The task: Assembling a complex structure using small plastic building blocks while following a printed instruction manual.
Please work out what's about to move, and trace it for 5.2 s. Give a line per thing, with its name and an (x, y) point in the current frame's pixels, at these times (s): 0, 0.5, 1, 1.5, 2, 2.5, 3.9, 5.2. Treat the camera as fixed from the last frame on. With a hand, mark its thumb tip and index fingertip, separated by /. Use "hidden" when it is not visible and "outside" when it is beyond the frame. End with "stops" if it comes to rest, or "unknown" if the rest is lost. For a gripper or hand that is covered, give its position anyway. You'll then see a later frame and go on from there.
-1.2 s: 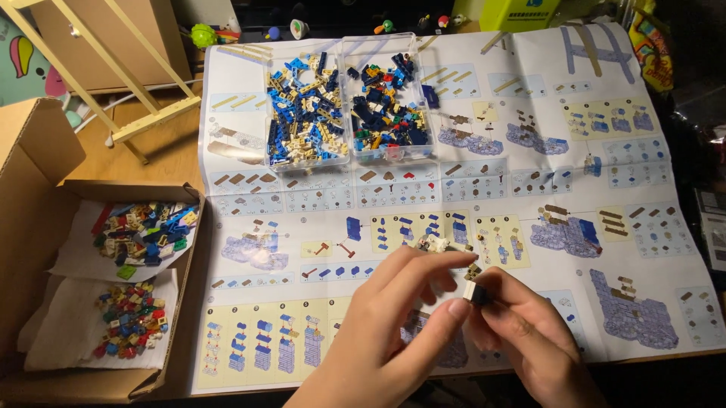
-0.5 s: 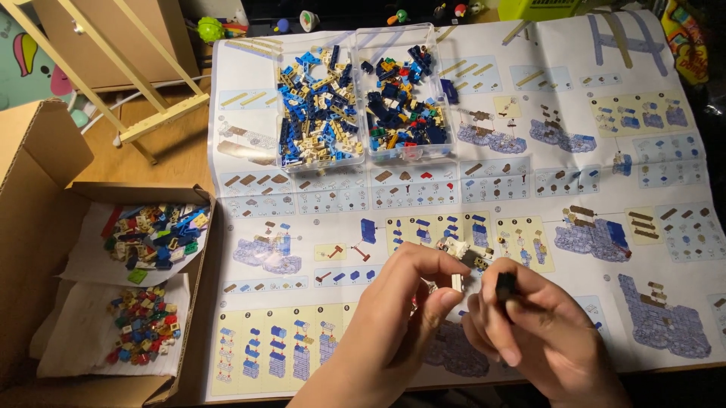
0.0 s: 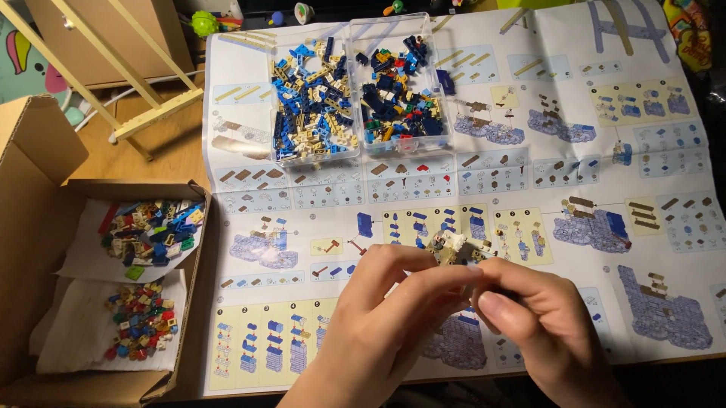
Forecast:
small white block piece: (455, 271) (458, 260) (461, 250) hidden hidden hidden (430, 241) (424, 237)
black brick separator tool: (507, 298) (502, 306) (473, 300) (459, 282) (446, 276) (457, 262) (492, 259) (464, 268)
left hand: (449, 299)/(470, 269) (446, 293)/(463, 268) (448, 280)/(452, 259) (437, 261)/(442, 244) (430, 256)/(433, 243) (417, 242)/(427, 228) (429, 258)/(429, 245) (419, 252)/(413, 233)
right hand: (488, 299)/(474, 318) (470, 286)/(465, 288) (458, 274)/(460, 264) (450, 257)/(453, 249) (436, 250)/(449, 254) (452, 232)/(444, 246) (481, 260)/(508, 256) (449, 246)/(449, 232)

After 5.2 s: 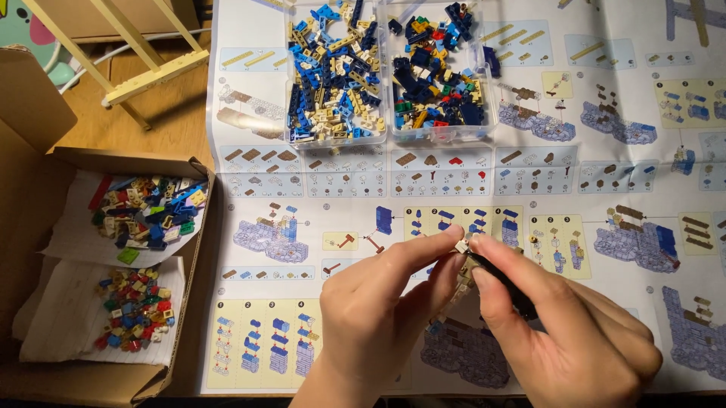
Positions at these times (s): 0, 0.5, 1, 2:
small white block piece: (462, 245) (455, 257) (461, 262) hidden
black brick separator tool: (507, 286) (501, 321) (522, 293) hidden
left hand: (453, 261)/(451, 241) (448, 265)/(447, 244) (454, 269)/(454, 253) (477, 288)/(481, 255)
right hand: (490, 258)/(491, 241) (484, 262)/(475, 253) (494, 285)/(485, 259) (494, 270)/(483, 301)

